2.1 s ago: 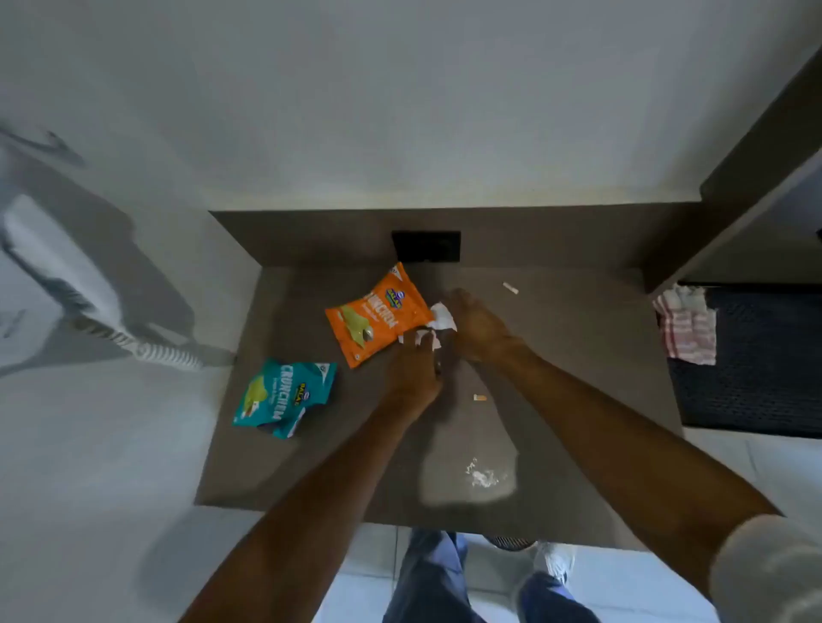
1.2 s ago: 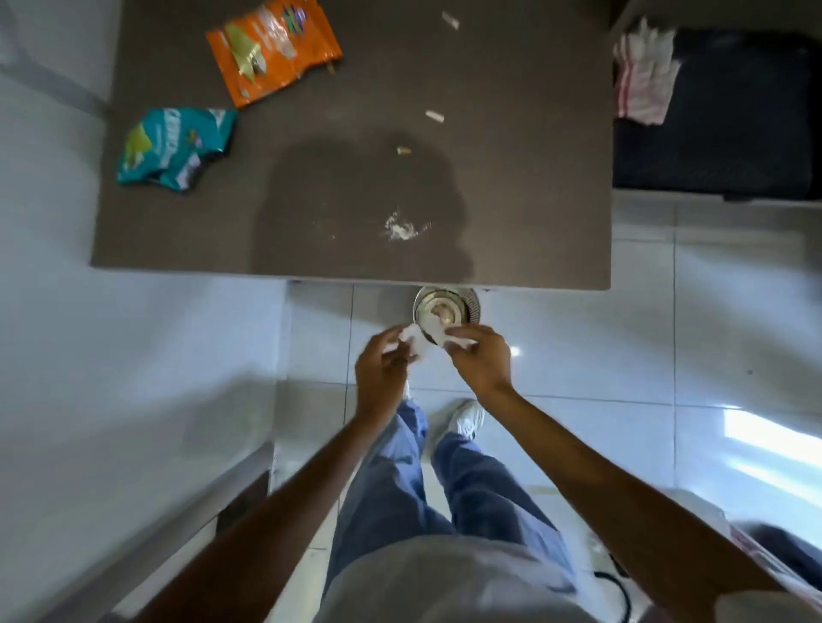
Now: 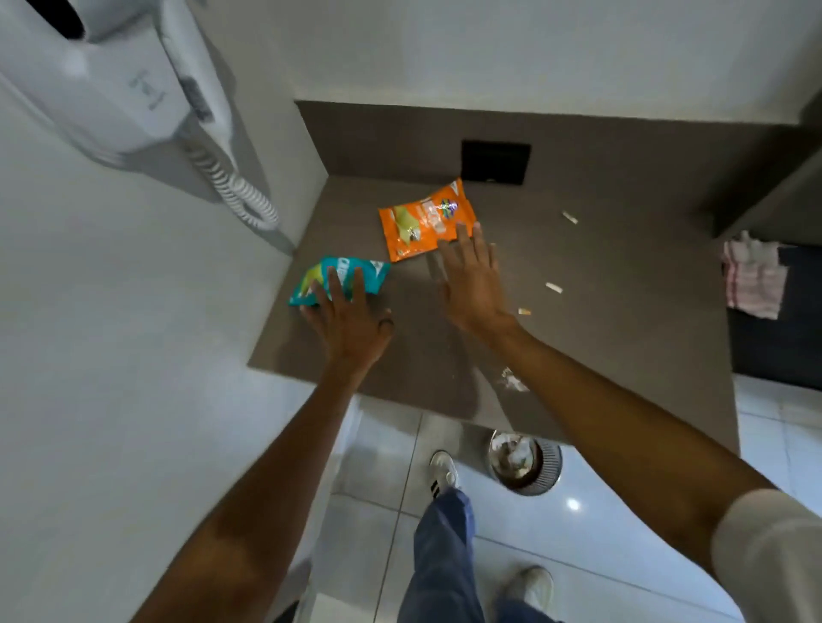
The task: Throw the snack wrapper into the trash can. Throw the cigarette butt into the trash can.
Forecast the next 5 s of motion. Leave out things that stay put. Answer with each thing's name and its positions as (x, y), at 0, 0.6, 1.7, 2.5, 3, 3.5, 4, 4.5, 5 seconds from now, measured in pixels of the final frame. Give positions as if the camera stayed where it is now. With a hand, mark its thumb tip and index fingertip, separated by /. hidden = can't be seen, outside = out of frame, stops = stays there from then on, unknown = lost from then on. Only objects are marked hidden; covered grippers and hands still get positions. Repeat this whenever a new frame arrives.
orange snack wrapper: (428, 220) (426, 204) (513, 427) (531, 470) stops
teal snack wrapper: (338, 279) (337, 265) (517, 471) hidden hidden hidden hidden (529, 452) (529, 452)
white cigarette butt: (569, 217) (569, 217) (569, 217) (569, 217) (569, 217) (574, 239) (581, 265) hidden hidden
orange-tipped cigarette butt: (524, 311) (524, 311) (524, 311) (524, 311) (524, 310) (472, 243) hidden hidden hidden
left hand: (387, 322)/(355, 275) (357, 281)/(340, 247) (524, 449)/(523, 454) (567, 448)/(535, 399) (521, 312)/(523, 310) (462, 251)/(466, 238) (472, 257)/(471, 252) (558, 525)/(566, 516) (528, 462)/(527, 457)
right hand: (446, 282)/(444, 239) (434, 240)/(431, 203) (517, 457)/(517, 446) (569, 455)/(571, 405) (553, 291)/(544, 287) (574, 220)/(568, 215) (577, 275)/(565, 263) (582, 510)/(572, 495) (544, 448)/(533, 451)

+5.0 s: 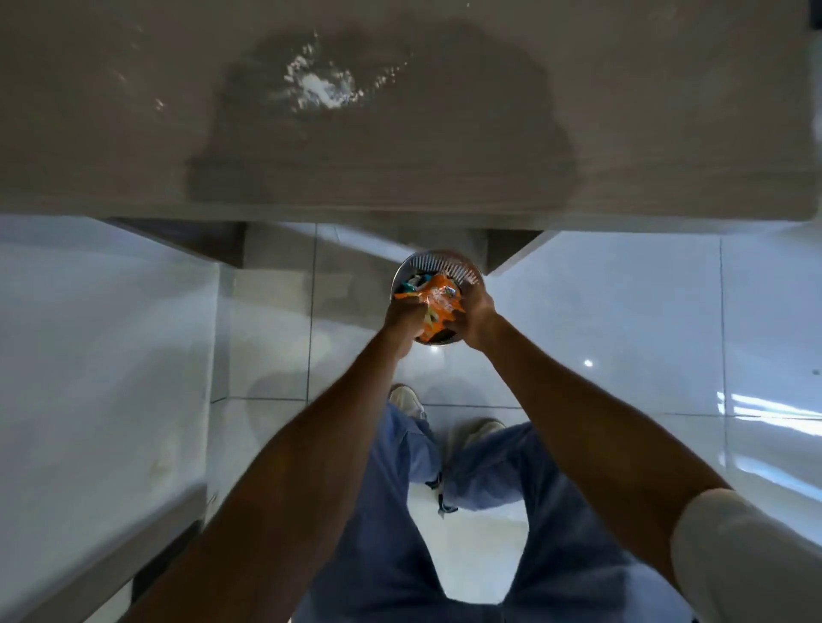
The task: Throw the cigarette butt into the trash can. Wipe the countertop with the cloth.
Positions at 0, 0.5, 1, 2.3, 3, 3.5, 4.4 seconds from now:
red and white checked cloth: outside outside outside (691, 10) (691, 10) outside (135, 72)
round metal trash can: (437, 295) (437, 295) (437, 295) (437, 295) (434, 309) (375, 322) (222, 310)
left hand: (434, 303)/(433, 298) (480, 156)/(422, 27) outside (429, 387)/(402, 311) (420, 310)/(404, 303) (342, 349)/(329, 320) (143, 330)/(152, 281)
right hand: (454, 281)/(442, 289) (544, 208)/(531, 101) outside (447, 376)/(444, 295) (460, 336)/(467, 290) outside (2, 205)/outside

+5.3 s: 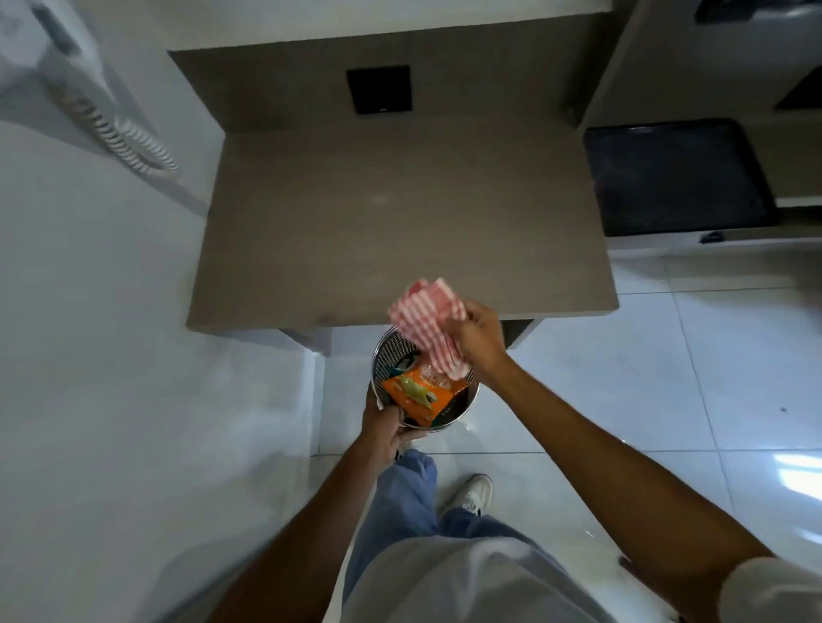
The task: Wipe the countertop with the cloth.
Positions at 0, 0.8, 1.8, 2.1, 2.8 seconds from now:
red and white checked cloth: (430, 324) (556, 261) (556, 261) (554, 255) (635, 169)
round metal trash can: (425, 379) (499, 368) (509, 363) stops
left hand: (405, 415)/(394, 379) (476, 391)/(463, 368) (502, 393)/(493, 362) (562, 275)/(554, 263) (634, 180)/(630, 161)
right hand: (444, 323)/(435, 311) (534, 361)/(537, 340) (546, 381)/(540, 348) (585, 261)/(593, 246) (665, 162)/(676, 150)

